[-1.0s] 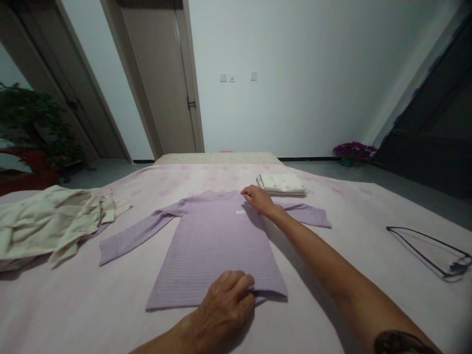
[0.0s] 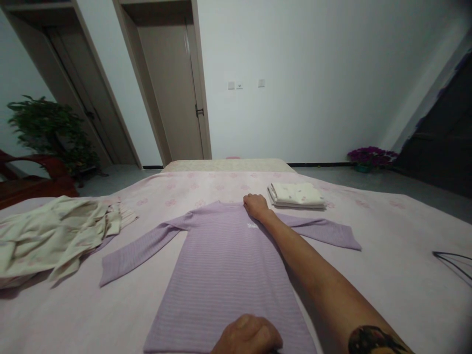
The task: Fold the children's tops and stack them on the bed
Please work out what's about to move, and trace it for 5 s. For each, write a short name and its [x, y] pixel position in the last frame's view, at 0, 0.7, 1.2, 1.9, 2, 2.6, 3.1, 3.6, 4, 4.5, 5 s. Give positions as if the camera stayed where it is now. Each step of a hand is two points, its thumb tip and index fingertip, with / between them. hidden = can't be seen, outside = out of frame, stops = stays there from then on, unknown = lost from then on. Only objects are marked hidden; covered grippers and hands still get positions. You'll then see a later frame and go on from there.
right hand: [247, 203]/[246, 203] [272, 269]/[265, 263] outside/[293, 293] outside/[304, 310] outside/[302, 308] outside outside/[274, 310] [280, 318]/[269, 292] [249, 252]/[251, 233] [230, 231]/[232, 219] [228, 237]/[230, 225]

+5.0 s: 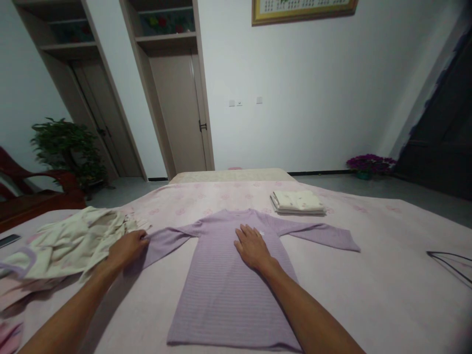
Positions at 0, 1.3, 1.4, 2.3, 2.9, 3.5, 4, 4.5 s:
lilac long-sleeved child's top: [232, 265] [235, 267] [235, 267] [243, 269] [253, 266] [250, 260] stops
left hand: [149, 237]/[148, 237] [180, 293]/[176, 298] [182, 297]/[178, 298] [201, 284]/[200, 287] [234, 273]/[232, 282] [213, 234]/[217, 229] [219, 222]/[221, 213] [221, 221]/[222, 214]

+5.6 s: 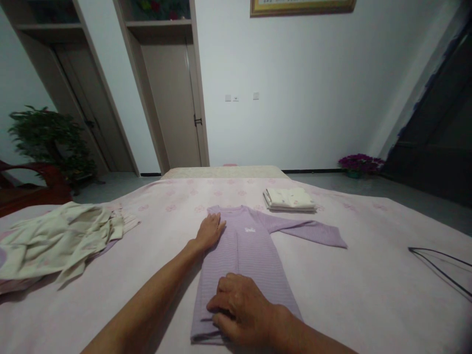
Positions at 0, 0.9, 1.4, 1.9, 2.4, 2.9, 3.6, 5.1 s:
left hand: [222, 222]/[219, 215] [240, 283]/[241, 258] [290, 305]/[302, 300] [278, 313]/[278, 312] [238, 314]/[242, 316] [245, 303]/[254, 303] [248, 295]/[253, 293] [246, 313]/[255, 314]
right hand: [217, 322]/[215, 318] [304, 223]/[301, 214] [309, 220]/[310, 220] unknown

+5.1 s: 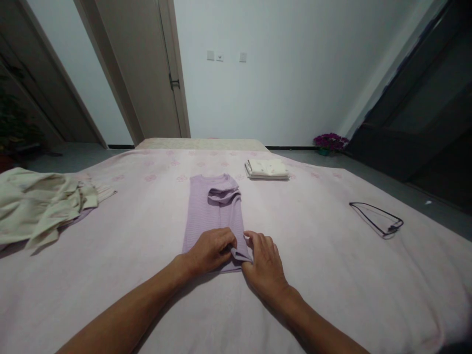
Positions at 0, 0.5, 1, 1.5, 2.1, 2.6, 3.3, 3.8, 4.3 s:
left hand: [226, 252]/[233, 251] [234, 273]/[231, 264] [230, 265]/[231, 264] [234, 268]/[229, 268] [236, 260]/[231, 263] [239, 262]/[240, 259] [253, 213]/[255, 207] [236, 204]/[238, 191] [209, 172]/[218, 169]
right hand: [252, 262]/[244, 238] [253, 267]/[249, 264] [253, 266]/[251, 268] [259, 275]/[250, 275] [243, 187]/[234, 181] [229, 171]/[230, 173] [211, 130]/[212, 133] [229, 140]/[227, 139] [243, 174]/[238, 171]

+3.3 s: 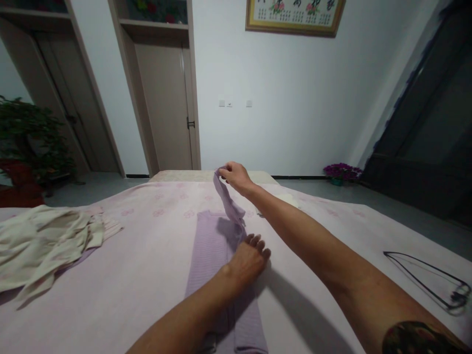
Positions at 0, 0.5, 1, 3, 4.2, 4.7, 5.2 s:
left hand: [265, 264]/[267, 255] [245, 251]/[247, 234] [216, 213]/[226, 209] [239, 298]/[239, 271] [250, 318]/[246, 328] [255, 320]/[245, 329] [253, 317]/[245, 328]
right hand: [220, 171]/[221, 174] [237, 183]/[235, 182] [252, 218]/[246, 215] [235, 226]/[232, 212] [240, 220]/[240, 220] unknown

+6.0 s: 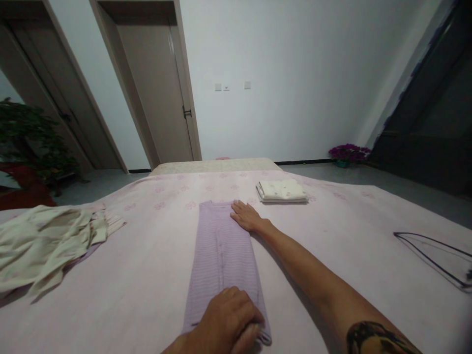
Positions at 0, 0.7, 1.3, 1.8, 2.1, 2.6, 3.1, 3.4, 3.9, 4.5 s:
left hand: [258, 325]/[259, 323] [210, 319]/[215, 323] [231, 348]/[234, 348] [238, 329]/[237, 335] [236, 324]/[235, 329] [236, 323]/[235, 328] [237, 332]/[236, 338] [237, 341]/[235, 351] [223, 342]/[228, 343] [216, 300]/[221, 303]
right hand: [232, 215]/[232, 206] [236, 331]/[222, 289] [259, 331]/[251, 311] [277, 343]/[261, 331] [262, 338]/[256, 327] [264, 327]/[251, 311] [277, 349]/[256, 322] [279, 353]/[262, 351] [264, 330]/[250, 323] [261, 303]/[250, 304]

